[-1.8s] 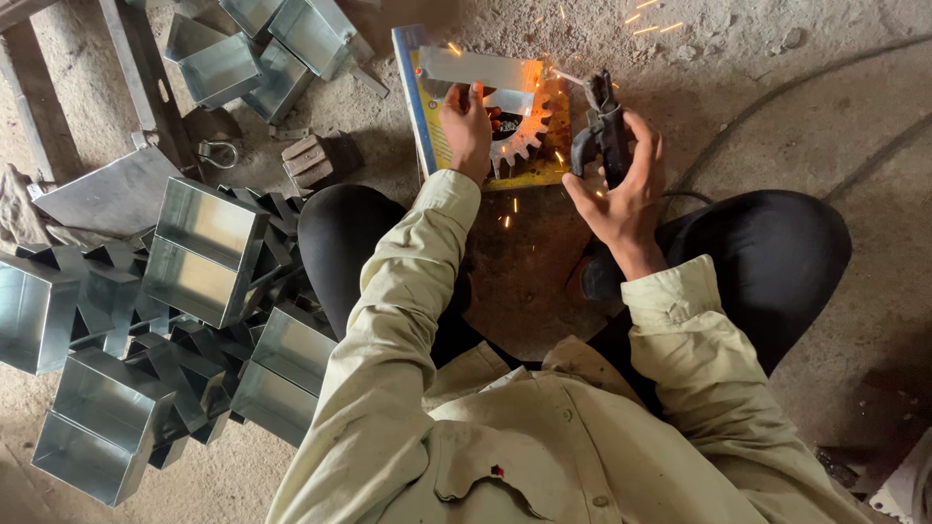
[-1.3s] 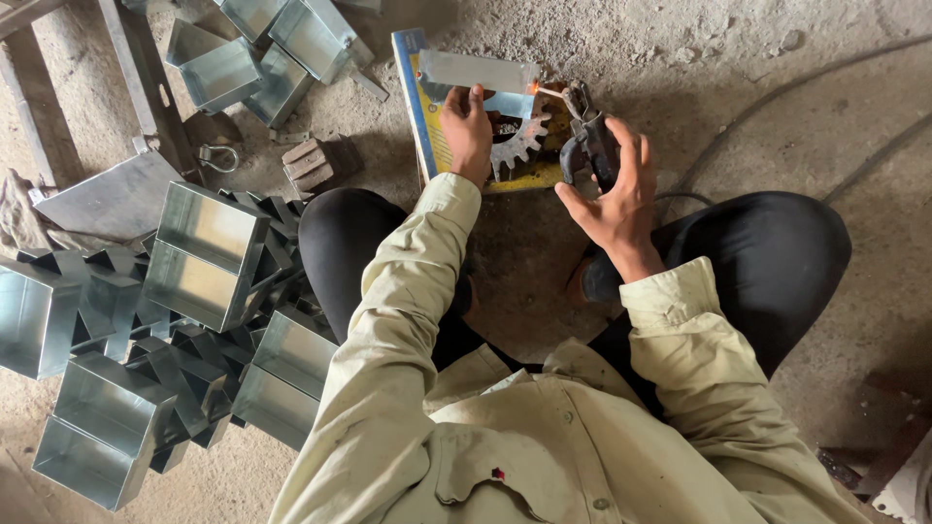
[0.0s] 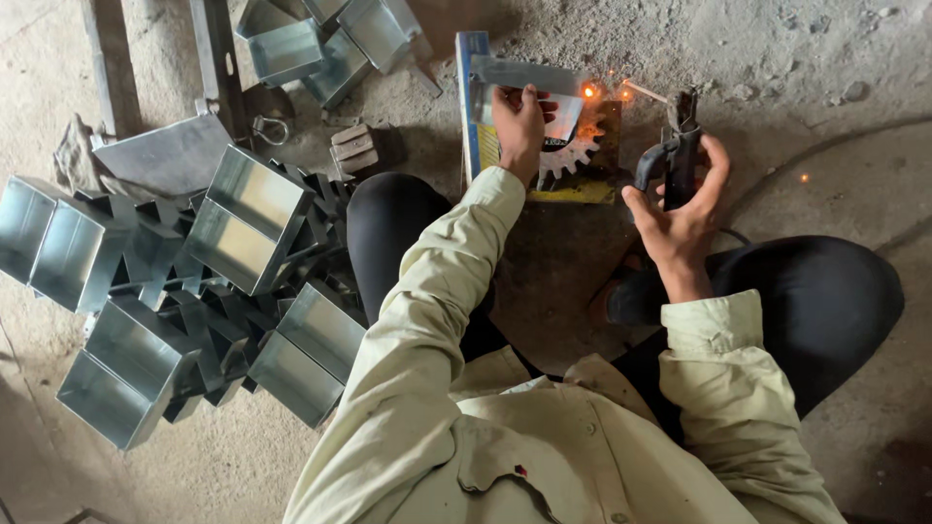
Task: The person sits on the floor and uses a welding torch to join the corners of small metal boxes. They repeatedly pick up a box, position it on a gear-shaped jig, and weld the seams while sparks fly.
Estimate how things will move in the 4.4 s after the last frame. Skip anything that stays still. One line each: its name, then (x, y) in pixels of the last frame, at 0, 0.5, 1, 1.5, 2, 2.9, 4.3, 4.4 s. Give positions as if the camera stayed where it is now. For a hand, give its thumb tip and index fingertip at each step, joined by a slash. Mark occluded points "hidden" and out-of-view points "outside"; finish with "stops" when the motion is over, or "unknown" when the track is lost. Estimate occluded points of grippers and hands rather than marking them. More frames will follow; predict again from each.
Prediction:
black welding electrode holder: (680, 151) (676, 157) (660, 156) (674, 159) (668, 155) (657, 147) (669, 147) (668, 147)
small sheet-metal box: (527, 92) (396, 30) stops
small sheet-metal box: (323, 329) (323, 329) (316, 319) (363, 104) (558, 106) hidden (540, 77) (543, 78)
left hand: (529, 85)/(526, 87) (325, 29)/outside (358, 301)/(340, 305) (352, 141)/(335, 106) (546, 120)/(578, 80) (544, 114)/(539, 79) (553, 72)/(530, 67) (550, 77)/(533, 74)
right hand: (628, 189)/(701, 145) (626, 191)/(695, 146) (614, 194)/(678, 147) (623, 199)/(693, 148) (620, 188)/(699, 139) (621, 181)/(684, 126) (621, 177)/(696, 131) (620, 177)/(694, 133)

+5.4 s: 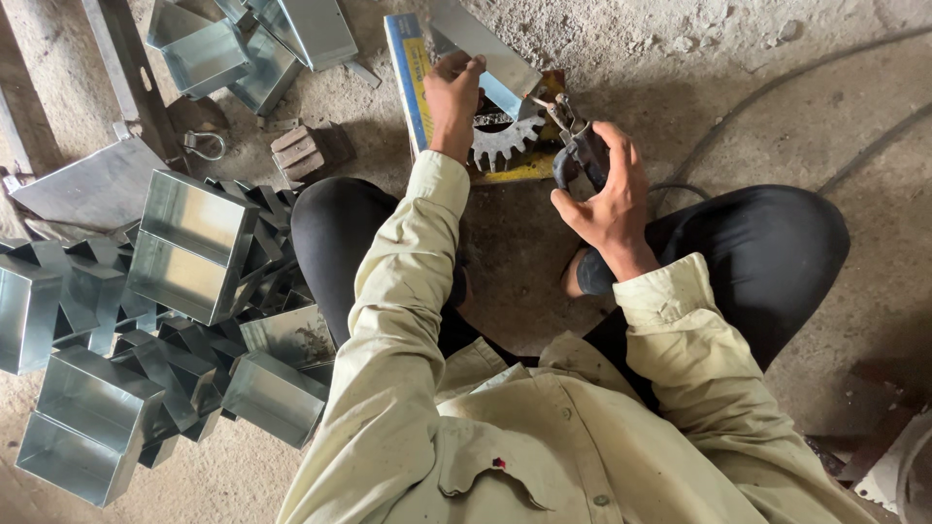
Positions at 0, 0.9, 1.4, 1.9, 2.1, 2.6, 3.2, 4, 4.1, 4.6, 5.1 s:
black welding electrode holder: (582, 147) (611, 134) (617, 132) (611, 132) (608, 135) (606, 134) (606, 131) (623, 123) (624, 123) (606, 132) (600, 134)
small sheet-metal box: (485, 61) (481, 67) (476, 81) (503, 104) (505, 104) (489, 111) (489, 111) (507, 97) (508, 94) (486, 73) (487, 74)
left hand: (480, 63)/(473, 57) (477, 61)/(473, 61) (473, 108)/(491, 106) (498, 91)/(514, 88) (501, 90)/(515, 80) (427, 55)/(440, 33) (424, 66)/(441, 46) (513, 131)/(503, 64) (509, 117)/(501, 76) (480, 71)/(476, 79) (484, 75)/(484, 77)
right hand: (562, 186)/(599, 126) (574, 173)/(634, 115) (579, 169)/(638, 114) (579, 169)/(635, 113) (577, 171)/(629, 114) (579, 168)/(624, 113) (575, 167)/(620, 110) (584, 162)/(646, 103) (584, 162)/(648, 104) (573, 170)/(629, 110) (570, 169)/(620, 112)

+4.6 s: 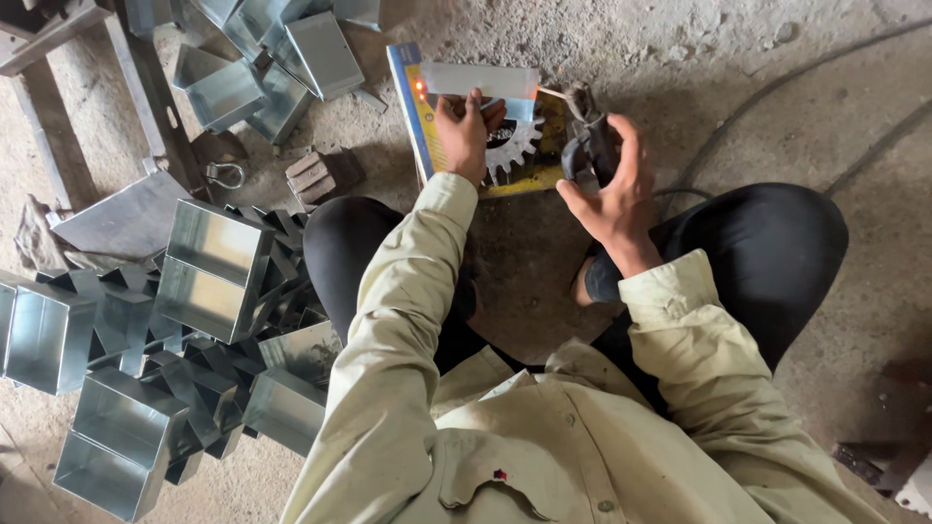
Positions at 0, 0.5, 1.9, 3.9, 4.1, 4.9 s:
black welding electrode holder: (594, 141) (588, 143) (609, 132) (623, 119) (623, 129) (628, 160)
small sheet-metal box: (284, 412) (284, 412) (284, 412) (284, 412) (284, 412) (278, 438)
right hand: (565, 180)/(614, 119) (562, 179)/(606, 120) (571, 171)/(631, 112) (580, 162)/(641, 108) (583, 167)/(642, 115) (625, 145)/(633, 141)

